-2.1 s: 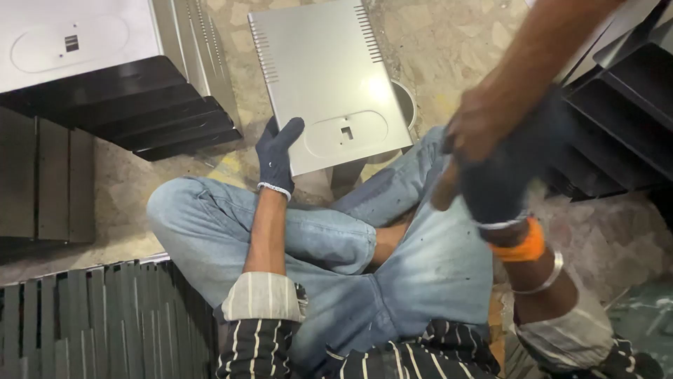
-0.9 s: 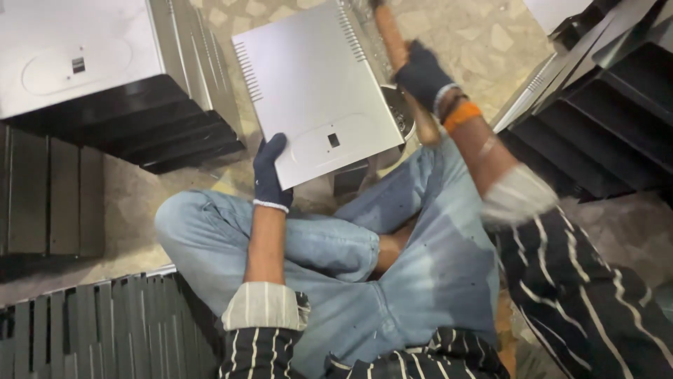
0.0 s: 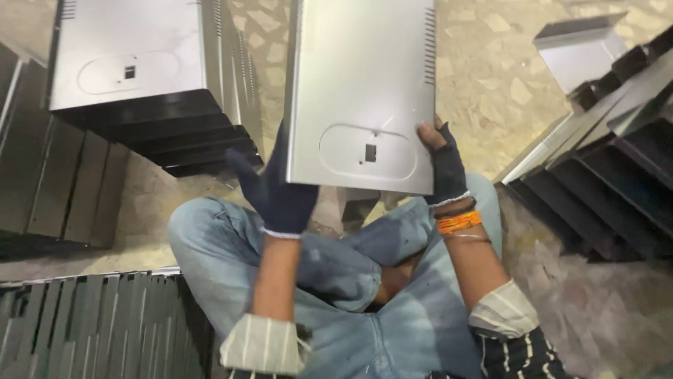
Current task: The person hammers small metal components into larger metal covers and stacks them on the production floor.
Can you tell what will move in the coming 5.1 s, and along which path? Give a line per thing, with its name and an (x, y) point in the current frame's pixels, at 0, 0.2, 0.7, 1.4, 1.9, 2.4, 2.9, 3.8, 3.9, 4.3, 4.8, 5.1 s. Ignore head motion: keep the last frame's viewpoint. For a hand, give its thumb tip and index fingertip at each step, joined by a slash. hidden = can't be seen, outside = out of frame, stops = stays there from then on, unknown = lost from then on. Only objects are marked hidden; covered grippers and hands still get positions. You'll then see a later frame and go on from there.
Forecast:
silver vented metal cover: (363, 84) (344, 51) (127, 24) (135, 67) stops
left hand: (230, 152)/(292, 116) (240, 109)/(259, 92) (221, 59)/(200, 27) (208, 55)/(168, 20) (314, 166)/(314, 149) (323, 171)/(321, 154) (324, 168)/(322, 152) (327, 164)/(326, 149) (327, 165)/(325, 150) (326, 162)/(325, 147) stops
right hand: (424, 129)/(413, 108) (405, 86)/(398, 66) (215, 23)/(209, 5) (245, 12)/(244, 14) (380, 167)/(383, 161) (381, 164)/(385, 155) (387, 157)/(383, 150) (361, 197)/(358, 190) (359, 196)/(357, 189) (373, 173)/(373, 167) (370, 169)/(369, 151) (370, 166)/(368, 145)

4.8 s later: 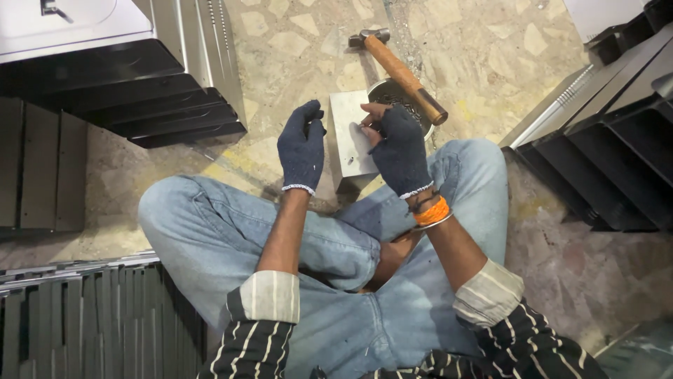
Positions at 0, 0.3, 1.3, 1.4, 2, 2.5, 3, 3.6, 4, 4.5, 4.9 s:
silver vented metal cover: (665, 75) (665, 75) (665, 75) (665, 75) (658, 13) (365, 56) (350, 85) (348, 91) (348, 89) stops
small metal pin: (361, 125) (359, 123) (391, 125) (391, 125) (391, 125) hidden hidden hidden hidden hidden hidden
left hand: (316, 122)/(315, 104) (315, 120)/(315, 102) (581, 119)/(582, 97) (614, 115)/(616, 96) (470, 51)/(484, 31) (304, 82)/(303, 58) (312, 131)/(307, 108) (310, 133)/(305, 110) (308, 132)/(306, 115) stops
right hand: (366, 131)/(365, 109) (366, 127)/(363, 103) outside outside outside (518, 89)/(503, 61) (422, 152)/(428, 125) (418, 153)/(424, 128) (417, 150)/(421, 124) stops

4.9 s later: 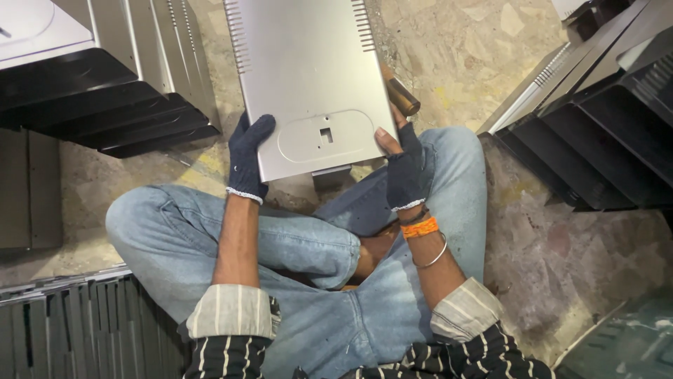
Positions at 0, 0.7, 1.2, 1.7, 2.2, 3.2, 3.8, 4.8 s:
wooden-handled hammer: (397, 92) (390, 77) (387, 31) (390, 134) (374, 165) (630, 85) (375, 209) (514, 95)
silver vented metal cover: (311, 74) (310, 75) (308, 72) (305, 81) (305, 81) (304, 94) (307, 91) (311, 90)
right hand: (380, 134)/(384, 104) (395, 67)/(407, 52) (387, 65)/(397, 62) (387, 174)/(410, 158) (367, 196)/(388, 169) (416, 194)/(441, 154) (368, 235)/(381, 213) (401, 158)/(426, 146)

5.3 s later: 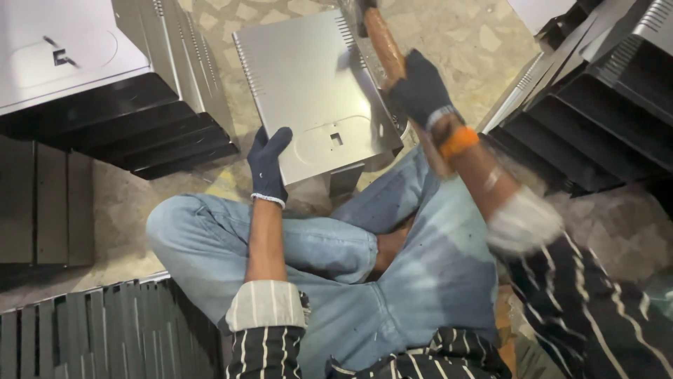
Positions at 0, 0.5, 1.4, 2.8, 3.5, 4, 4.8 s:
wooden-handled hammer: (397, 74) (381, 79) hidden (370, 81) stops
silver vented metal cover: (314, 95) (314, 88) (285, 10) (55, 6) stops
left hand: (286, 132)/(281, 120) (282, 129)/(278, 116) (195, 75)/(188, 40) (209, 79)/(212, 87) (293, 125)/(297, 117) (290, 126)/(294, 118) (285, 119)/(288, 111)
right hand: (386, 79)/(404, 63) (391, 107)/(392, 87) (359, 72)/(351, 54) (297, 51)/(299, 45) (355, 139)/(361, 113) (353, 122)/(352, 123) (336, 158)/(332, 152)

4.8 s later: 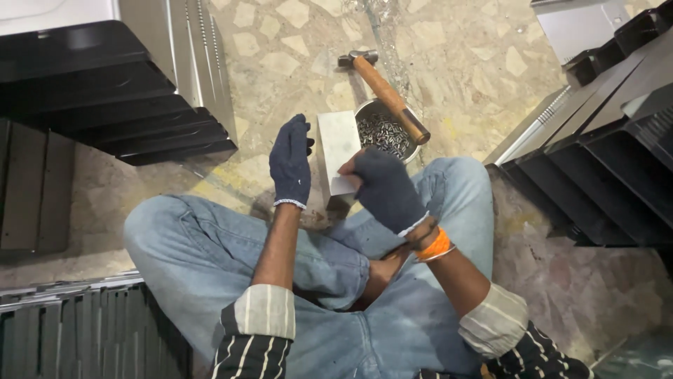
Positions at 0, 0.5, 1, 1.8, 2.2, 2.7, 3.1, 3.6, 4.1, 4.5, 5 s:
silver vented metal cover: (652, 107) (652, 107) (652, 107) outside outside outside outside (438, 76) (347, 111) (343, 117) (340, 119)
small metal pin: hidden hidden (351, 140) (384, 145) (384, 145) (384, 145) hidden hidden hidden hidden hidden
left hand: (298, 128)/(302, 118) (298, 127)/(303, 117) (301, 128)/(302, 113) (553, 162)/(559, 134) (602, 178)/(599, 182) (522, 150)/(526, 148) (514, 115)/(504, 94) (308, 81)/(241, 28) (302, 150)/(297, 133) (296, 152)/(291, 134) (292, 150)/(289, 135)
right hand: (349, 180)/(346, 174) (358, 165)/(364, 157) (356, 148)/(349, 127) outside (640, 191)/(610, 193) (494, 326)/(490, 335) (665, 186)/outside (498, 104)/(511, 51) (402, 157)/(408, 126) (400, 157)/(405, 125) (397, 155)/(401, 125)

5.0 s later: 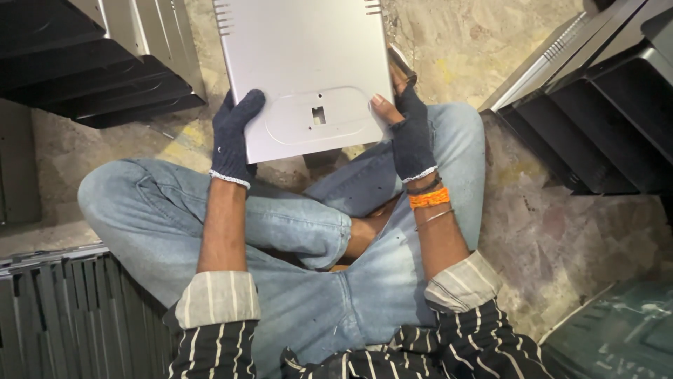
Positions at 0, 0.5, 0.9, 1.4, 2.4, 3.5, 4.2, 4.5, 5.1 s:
wooden-handled hammer: (400, 63) (400, 63) (400, 63) (400, 63) (382, 31) (369, 150) (369, 156) (369, 159) (364, 179)
silver vented metal cover: (306, 55) (309, 50) (307, 49) (307, 48) (298, 44) stops
right hand: (377, 100)/(383, 65) (379, 98)/(384, 65) (379, 97)/(383, 63) (379, 93)/(385, 62) (384, 48)/(392, 41) (353, 172)/(376, 160) (359, 170)/(377, 164) (360, 174)/(375, 163) (359, 196)/(377, 189)

